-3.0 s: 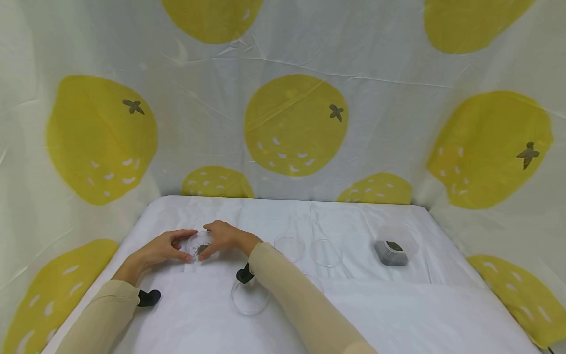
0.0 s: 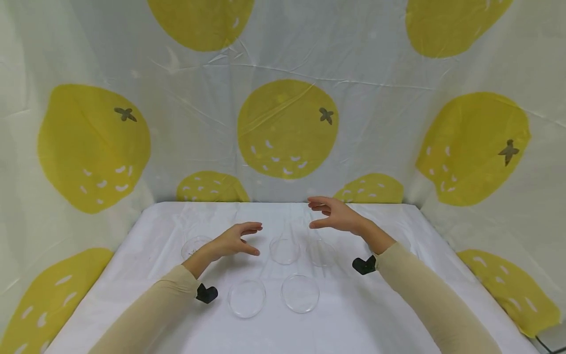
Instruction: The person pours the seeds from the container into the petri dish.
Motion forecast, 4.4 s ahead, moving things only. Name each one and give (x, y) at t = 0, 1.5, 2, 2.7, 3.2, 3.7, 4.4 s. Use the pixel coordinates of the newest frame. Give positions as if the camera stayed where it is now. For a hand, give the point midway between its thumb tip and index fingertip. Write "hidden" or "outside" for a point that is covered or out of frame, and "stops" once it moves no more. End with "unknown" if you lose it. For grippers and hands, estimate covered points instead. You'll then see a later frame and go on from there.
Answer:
clear plastic seed container: (387, 246) (387, 246) (387, 246) (388, 245) (388, 245) (390, 241) (372, 232)
left hand: (266, 239) (284, 250) stops
right hand: (315, 213) (390, 220) (400, 225) (398, 244) (400, 244) (400, 237) (381, 227)

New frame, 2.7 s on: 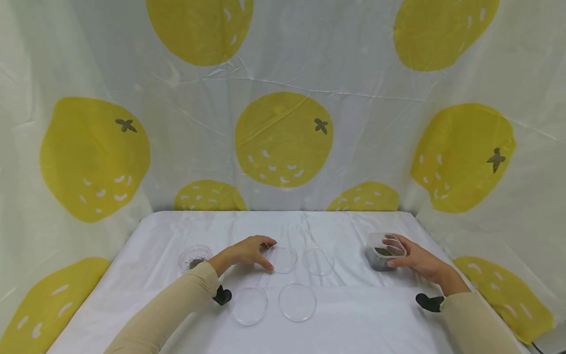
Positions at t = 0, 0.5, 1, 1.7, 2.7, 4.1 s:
clear plastic seed container: (383, 252) (383, 252) (385, 247) (367, 238) (325, 231) (304, 228)
right hand: (393, 250) (395, 250) (395, 243) (376, 233) (334, 226) (312, 225)

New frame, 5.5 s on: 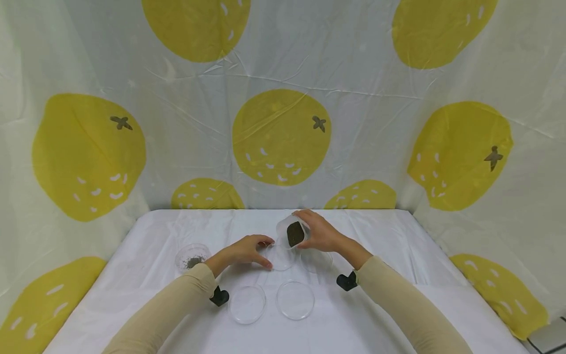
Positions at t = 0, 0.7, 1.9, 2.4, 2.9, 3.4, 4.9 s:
right hand: (301, 231) (298, 233) (295, 235) (294, 236) stops

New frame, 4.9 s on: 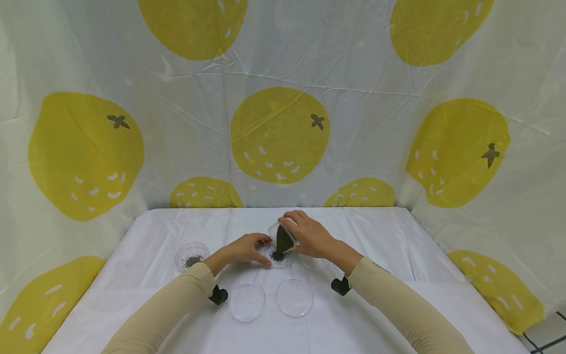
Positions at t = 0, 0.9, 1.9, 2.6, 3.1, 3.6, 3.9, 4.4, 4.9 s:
clear plastic seed container: (284, 237) (284, 235) (291, 223) (301, 220) (319, 220) (351, 224) (364, 229) (374, 241) (375, 243)
right hand: (291, 237) (293, 234) (300, 218) (312, 212) (330, 214) (361, 220) (374, 225) (383, 236) (385, 240)

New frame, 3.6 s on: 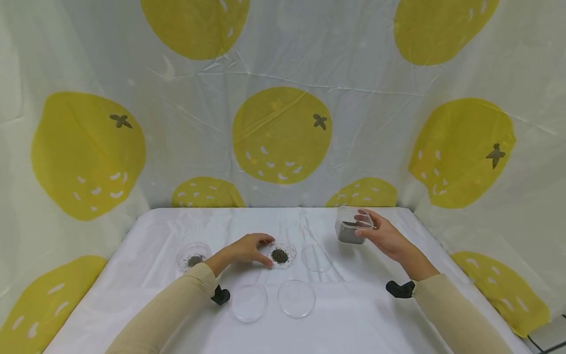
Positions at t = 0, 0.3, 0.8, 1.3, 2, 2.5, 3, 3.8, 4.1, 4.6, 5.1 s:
clear plastic seed container: (353, 225) (367, 230) (376, 242) stops
right hand: (364, 221) (377, 225) (386, 237) (388, 241) (392, 226) (386, 213) (366, 208) (337, 225) (331, 234) (327, 249) (325, 256)

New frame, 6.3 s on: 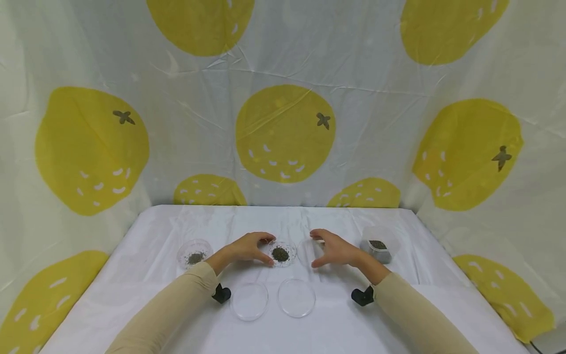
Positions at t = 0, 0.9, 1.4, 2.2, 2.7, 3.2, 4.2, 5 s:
clear petri dish lid: (309, 251) (291, 240) (286, 242) (281, 246) (280, 249) stops
left hand: (280, 252) (280, 252) (280, 252) (280, 252) (279, 252) (279, 252) (277, 251) (262, 249)
right hand: (316, 249) (300, 240) (292, 242) (285, 248) (283, 250) (282, 252) (287, 245) (310, 234)

